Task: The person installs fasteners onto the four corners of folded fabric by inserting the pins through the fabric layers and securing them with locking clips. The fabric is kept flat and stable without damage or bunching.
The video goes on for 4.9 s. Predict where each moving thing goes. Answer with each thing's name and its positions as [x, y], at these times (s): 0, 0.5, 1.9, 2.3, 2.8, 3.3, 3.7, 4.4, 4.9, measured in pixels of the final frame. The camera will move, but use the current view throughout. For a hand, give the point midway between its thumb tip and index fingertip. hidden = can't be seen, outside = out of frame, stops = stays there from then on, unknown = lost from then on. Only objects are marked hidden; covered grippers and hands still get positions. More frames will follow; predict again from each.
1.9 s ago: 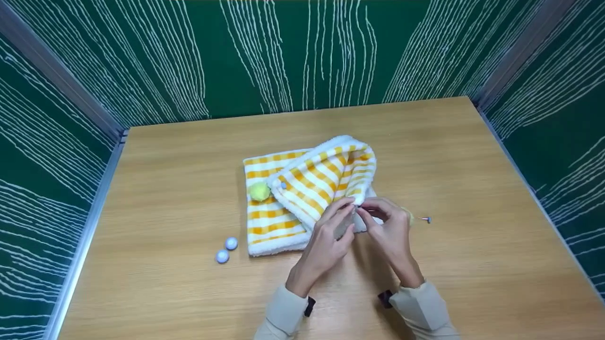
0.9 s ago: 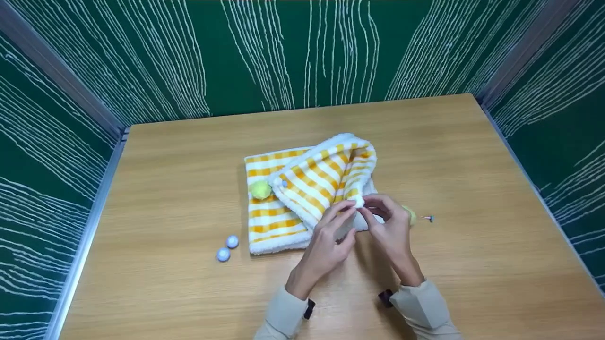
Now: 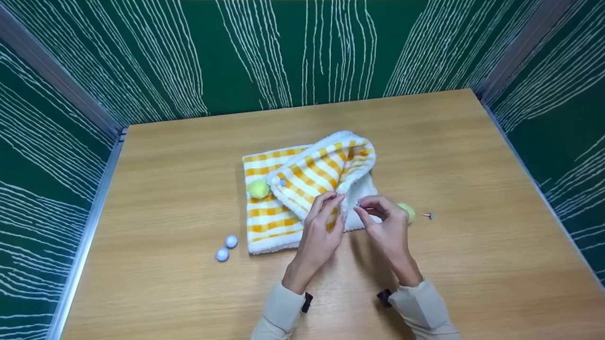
left hand: [356, 203] [360, 208] [359, 205] [363, 209] [360, 210] [362, 214] [363, 216] [367, 222] [368, 235]

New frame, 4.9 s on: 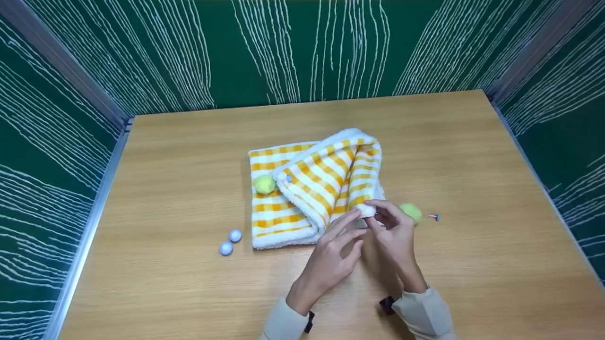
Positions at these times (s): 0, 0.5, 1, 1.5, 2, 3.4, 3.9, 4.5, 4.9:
light blue dome locking clip: [226, 248] [226, 248] [226, 248] [225, 248] [229, 248] [236, 244] [255, 230] [280, 213] [306, 205]
left hand: [375, 234] [340, 235] [278, 241] [242, 243] [241, 247] [252, 241] [270, 227] [295, 210] [320, 205]

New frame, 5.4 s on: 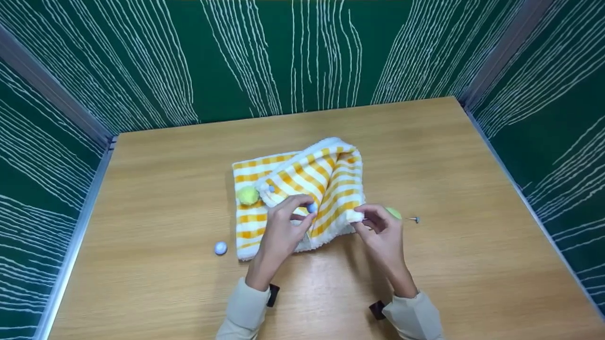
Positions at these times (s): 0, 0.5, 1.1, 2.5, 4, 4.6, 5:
light blue dome locking clip: [312, 208] [327, 206] [332, 211] hidden hidden hidden hidden
left hand: [328, 206] [342, 205] [347, 210] [308, 188] [387, 233] [391, 241] [388, 239]
right hand: [366, 214] [364, 214] [360, 214] [371, 217] [423, 219] [429, 217] [426, 222]

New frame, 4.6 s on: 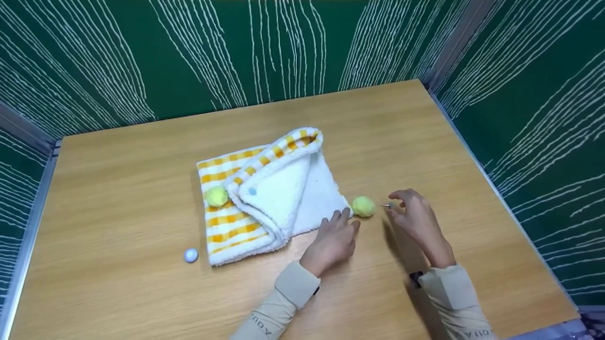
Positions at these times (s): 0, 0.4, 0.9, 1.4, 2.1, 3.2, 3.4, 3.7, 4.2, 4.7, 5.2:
yellow and white checked fleece fabric with pom-poms: [269, 196] [270, 197] [270, 197] [268, 198] [262, 197] stops
metal pin with blue head: [387, 206] [386, 207] [384, 216] [379, 217] [360, 202] [305, 191] hidden hidden hidden hidden hidden
left hand: [365, 230] [363, 227] [363, 222] [359, 208] [328, 186] [302, 188] [302, 188] [300, 189] [304, 190] [313, 198] [318, 206]
right hand: [401, 203] [398, 207] [396, 215] [393, 217] [372, 200] [318, 189] [315, 188] [314, 187] [309, 187] [313, 186] [322, 191]

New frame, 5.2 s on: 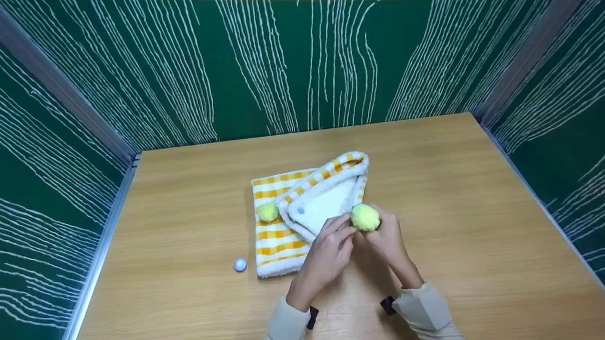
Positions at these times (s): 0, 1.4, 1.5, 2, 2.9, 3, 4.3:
light blue dome locking clip: [240, 264] [240, 264] [240, 264] [241, 262] [243, 263] [244, 263] [258, 240]
left hand: [367, 230] [299, 238] [292, 239] [257, 253] [258, 261] [258, 260] [273, 237]

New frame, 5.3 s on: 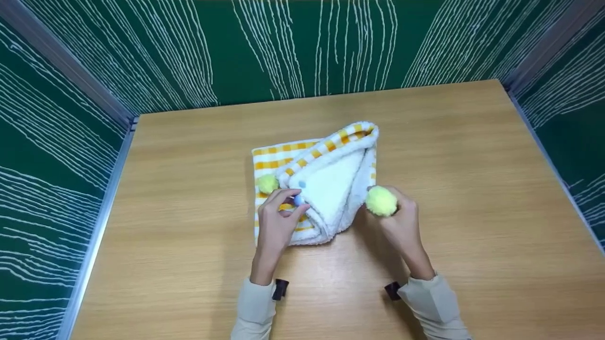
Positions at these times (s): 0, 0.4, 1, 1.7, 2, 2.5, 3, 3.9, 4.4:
light blue dome locking clip: [299, 200] [312, 197] [332, 195] [351, 195] [353, 196] [350, 201] [312, 193] hidden hidden
left hand: [317, 197] [331, 195] [350, 194] [368, 194] [372, 195] [373, 196] [339, 184] [311, 174] [324, 174]
right hand: [382, 197] [384, 198] [384, 197] [384, 196] [384, 197] [380, 196] [345, 182] [329, 184] [345, 184]

